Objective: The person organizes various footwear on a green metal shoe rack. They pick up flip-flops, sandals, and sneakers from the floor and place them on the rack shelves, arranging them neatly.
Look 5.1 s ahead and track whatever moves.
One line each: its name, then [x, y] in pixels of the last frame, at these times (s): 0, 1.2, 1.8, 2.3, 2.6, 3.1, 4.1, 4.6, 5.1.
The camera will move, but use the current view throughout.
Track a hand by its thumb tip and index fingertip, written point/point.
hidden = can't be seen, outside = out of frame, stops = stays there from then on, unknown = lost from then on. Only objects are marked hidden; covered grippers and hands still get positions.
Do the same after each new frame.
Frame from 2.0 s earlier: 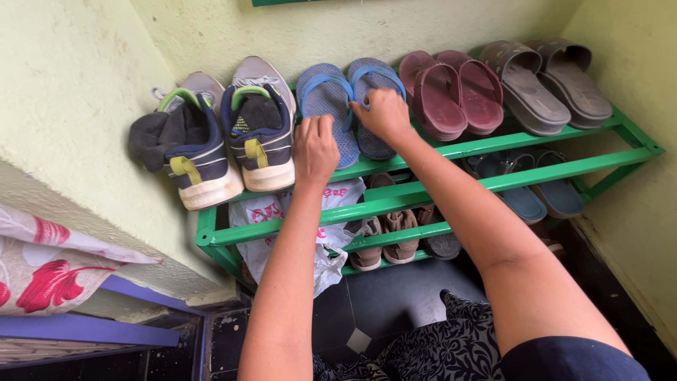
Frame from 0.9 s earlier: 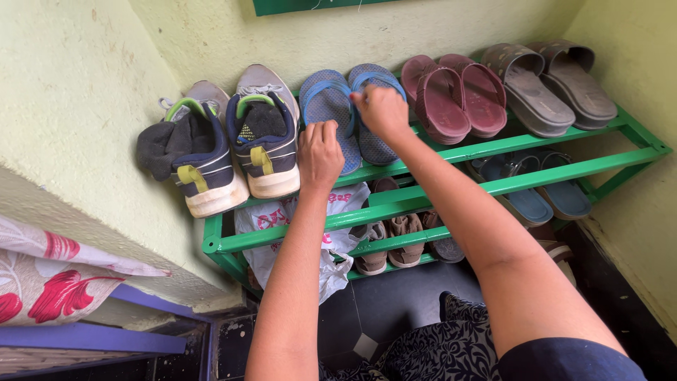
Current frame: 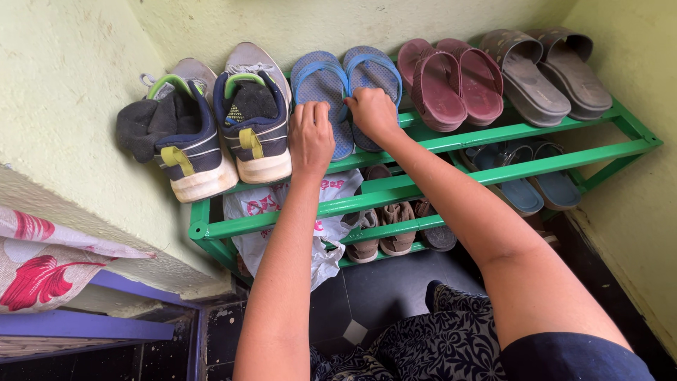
pair of maroon sandals: [452, 84] [452, 84] [452, 84] [452, 84] [449, 81] [451, 80] [462, 38] [457, 32] [448, 35]
right hand: [345, 101]/[356, 105] [362, 99]/[370, 94] [354, 103]/[361, 99] [446, 75]/[455, 72] [454, 84]/[470, 78] [452, 77]/[463, 72] [463, 54]/[476, 48] [455, 53]/[468, 43] [454, 50]/[467, 44]

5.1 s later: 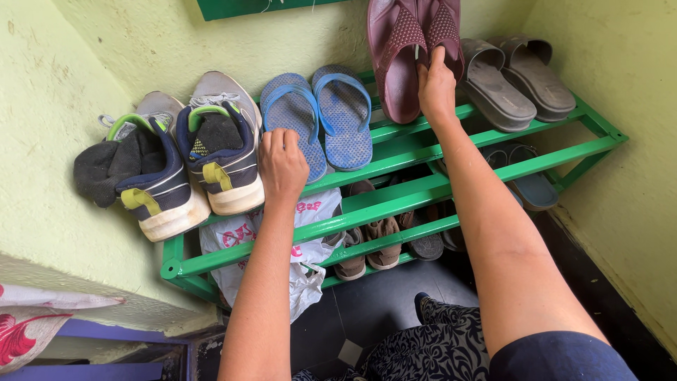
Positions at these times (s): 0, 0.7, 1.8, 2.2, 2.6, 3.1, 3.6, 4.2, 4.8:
blue flip-flop: [292, 126] [292, 126] [292, 126] [289, 125] [291, 112] [284, 89] [275, 86] [288, 100] [296, 98]
blue flip-flop: [343, 117] [343, 117] [342, 117] [343, 114] [347, 103] [341, 74] [331, 67] [338, 72] [340, 72]
left hand: [296, 146]/[296, 140] [294, 146]/[295, 140] [287, 144]/[285, 122] [290, 143]/[288, 122] [290, 142]/[287, 121] [292, 139]/[287, 122] [288, 136]/[281, 120] [285, 141]/[278, 121] [286, 121]/[274, 121]
right hand: [423, 65]/[434, 58] [415, 65]/[437, 58] [317, 106]/[344, 110] [317, 105]/[329, 107] [326, 97]/[336, 100] [323, 87]/[335, 89] [314, 84]/[326, 83] [313, 93]/[327, 80] [322, 94]/[334, 81]

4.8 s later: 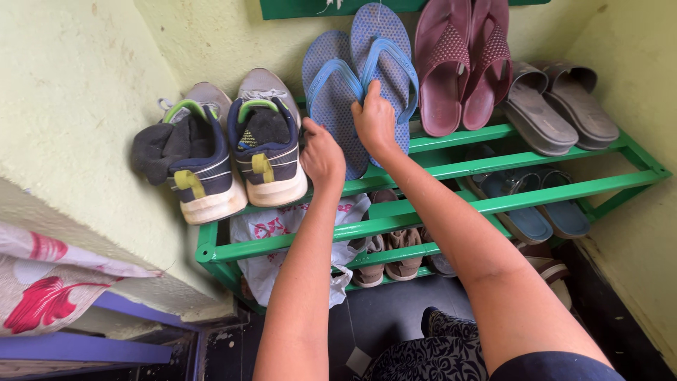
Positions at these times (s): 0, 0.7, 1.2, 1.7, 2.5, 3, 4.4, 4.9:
blue flip-flop: [334, 104] [330, 91] [326, 85] [326, 82] [326, 114] [325, 119] [318, 62] [320, 63]
blue flip-flop: [384, 83] [386, 75] [382, 69] [384, 71] [377, 113] [378, 116] [381, 59] [382, 58]
left hand: [322, 126]/[310, 125] [314, 119]/[305, 115] [314, 118]/[299, 103] [361, 147]/[335, 115] [349, 142]/[328, 123] [353, 129]/[346, 128] [332, 145]/[323, 120] [328, 146]/[324, 128]
right hand: [359, 102]/[374, 91] [358, 91]/[369, 84] [353, 85]/[365, 77] [342, 87]/[367, 75] [364, 99]/[371, 98] [364, 113]/[377, 119] [347, 75]/[361, 82] [345, 74]/[365, 77]

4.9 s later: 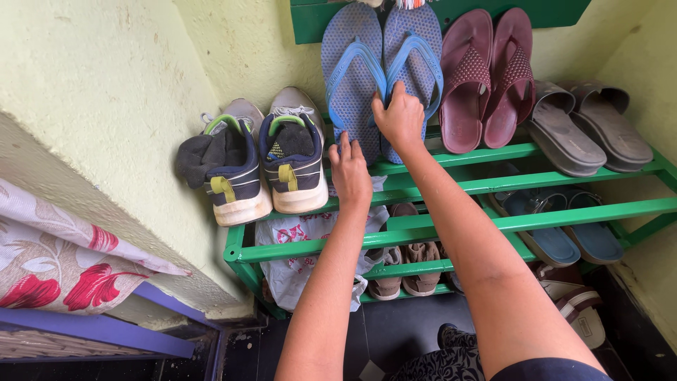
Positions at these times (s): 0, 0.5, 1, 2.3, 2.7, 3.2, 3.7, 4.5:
left hand: [356, 160]/[353, 143] [356, 162]/[356, 149] [356, 161]/[357, 150] [355, 161]/[358, 157] [354, 162]/[358, 158] [362, 157]/[366, 153] [371, 155]/[376, 152] [368, 160]/[369, 157]
right hand: [376, 94]/[394, 98] [377, 102]/[404, 101] [418, 100]/[430, 114] [640, 119]/[640, 119] [615, 135]/[615, 136] [581, 122]/[586, 121] [551, 112]/[571, 109] [594, 100]/[604, 99]

